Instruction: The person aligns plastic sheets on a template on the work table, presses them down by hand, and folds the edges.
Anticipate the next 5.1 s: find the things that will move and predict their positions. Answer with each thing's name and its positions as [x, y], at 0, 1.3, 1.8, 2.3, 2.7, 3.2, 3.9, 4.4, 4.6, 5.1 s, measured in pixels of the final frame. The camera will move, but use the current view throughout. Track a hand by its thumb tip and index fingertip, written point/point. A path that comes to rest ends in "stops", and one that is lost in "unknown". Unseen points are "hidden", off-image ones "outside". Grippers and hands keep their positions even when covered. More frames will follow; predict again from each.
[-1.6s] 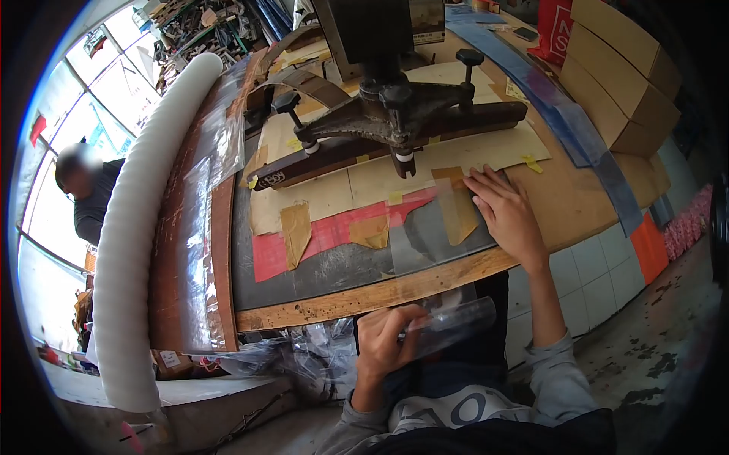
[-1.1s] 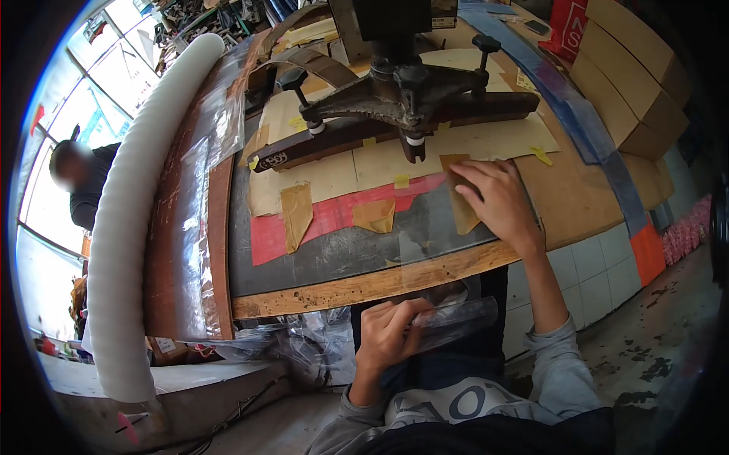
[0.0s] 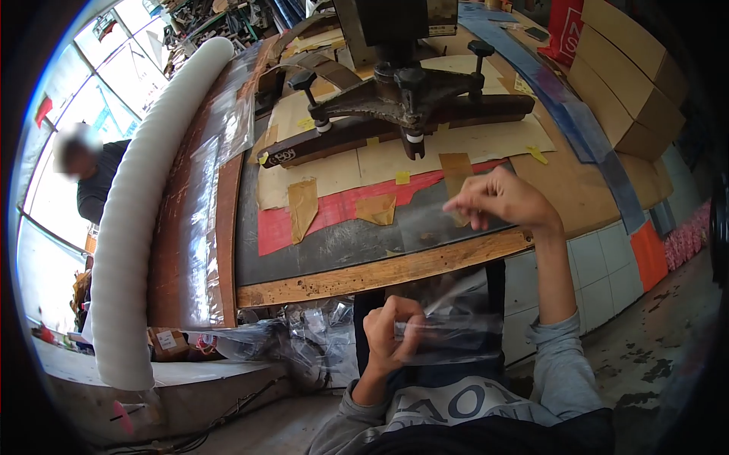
clear plastic sheet: [458, 290] [463, 276] [457, 276] [458, 284] [454, 298] [454, 312] [457, 290] [455, 263] [452, 265] [449, 264]
left hand: [420, 310]/[417, 312] [446, 317]/[440, 309] [442, 319]/[438, 309] [440, 318]/[435, 315] [439, 318]/[437, 320] [426, 303]/[404, 284] [424, 303]/[404, 282] [444, 308]/[449, 306] [449, 317]/[449, 316] [449, 299]/[431, 282]
right hand: [458, 203]/[450, 211] [468, 208]/[472, 184] [458, 222]/[464, 202] [471, 207]/[482, 205] [474, 257]/[474, 247] [483, 408]/[476, 387] [489, 243]/[471, 231] [457, 226]/[465, 189] [456, 207]/[467, 190] [448, 186]/[451, 183]

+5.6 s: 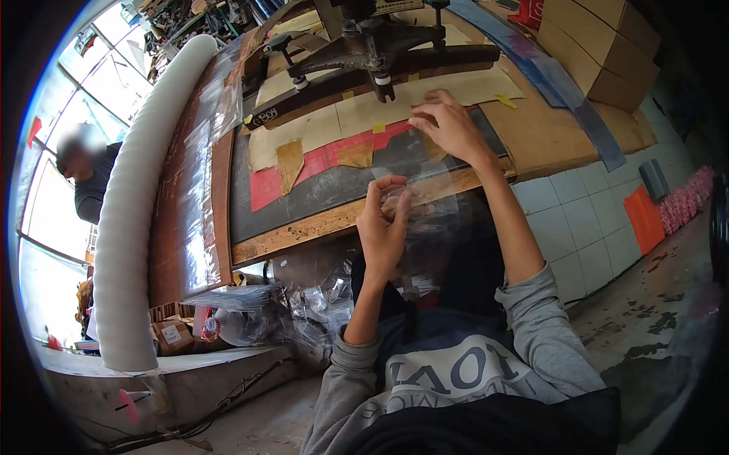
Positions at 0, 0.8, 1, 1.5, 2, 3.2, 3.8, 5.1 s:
left hand: [408, 194]/[402, 182] [418, 194]/[410, 180] [424, 200]/[416, 183] [424, 198]/[416, 182] [420, 197]/[411, 182] [422, 201]/[412, 182] stops
right hand: [410, 121]/[417, 111] [412, 139]/[406, 116] stops

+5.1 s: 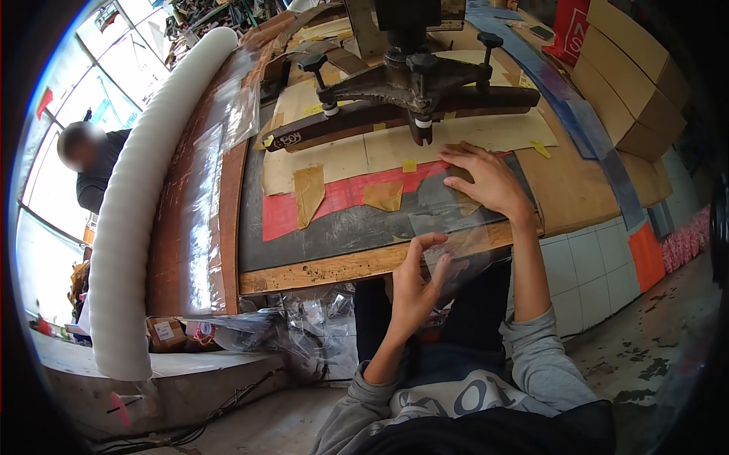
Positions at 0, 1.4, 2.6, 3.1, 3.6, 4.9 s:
clear plastic sheet: [453, 227] [449, 225] [449, 226] [432, 226] [432, 211] [438, 210]
left hand: [448, 259]/[439, 240] [442, 261]/[433, 242] [433, 302]/[424, 268] [410, 231]/[419, 194] [426, 222]/[422, 183] [426, 224]/[424, 180]
right hand: [446, 182]/[442, 155] [444, 180]/[443, 152] [448, 185]/[443, 154] [438, 205]/[445, 165] [429, 186]/[443, 145] [428, 183]/[444, 141]

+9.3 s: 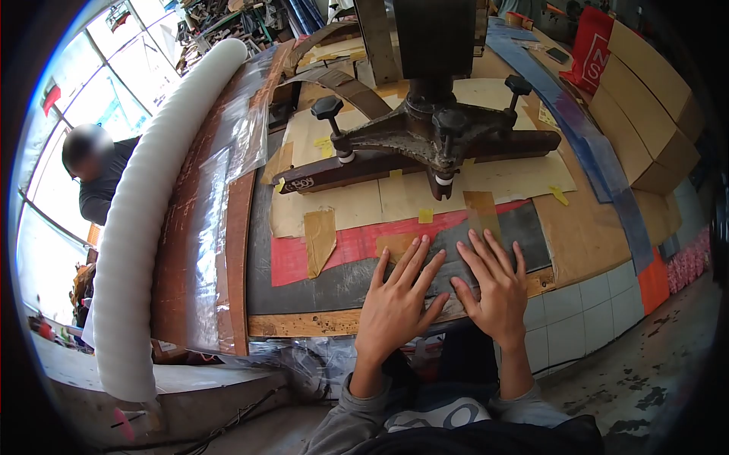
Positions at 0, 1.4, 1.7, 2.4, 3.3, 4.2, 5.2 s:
clear plastic sheet: hidden [472, 322] [478, 332] [474, 309] [462, 281] stops

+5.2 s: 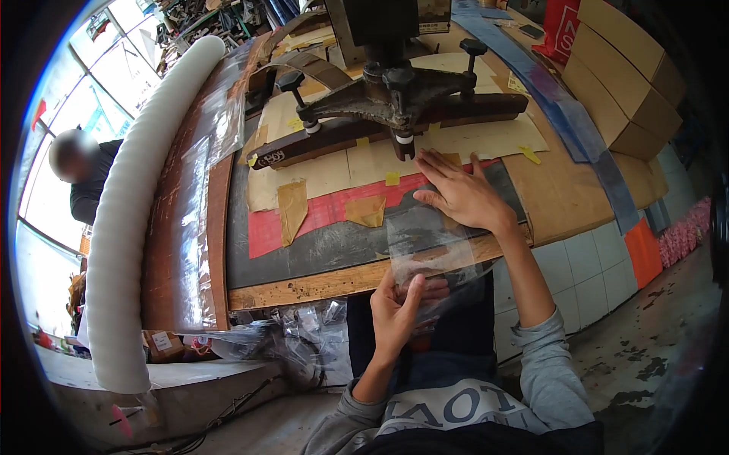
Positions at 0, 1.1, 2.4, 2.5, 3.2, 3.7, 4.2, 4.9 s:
clear plastic sheet: [433, 237] [430, 234] [431, 226] [427, 225] [424, 224] [424, 224] [424, 223] [428, 231]
left hand: [419, 274]/[416, 263] [417, 276]/[389, 248] [420, 282]/[407, 244] [424, 284]/[416, 239] [420, 281]/[424, 233] [419, 282]/[424, 233] [419, 281]/[424, 233] [426, 279]/[419, 247]
right hand: [416, 198]/[423, 158] [413, 193]/[423, 154] [426, 232]/[439, 187] [425, 233]/[438, 188] unknown

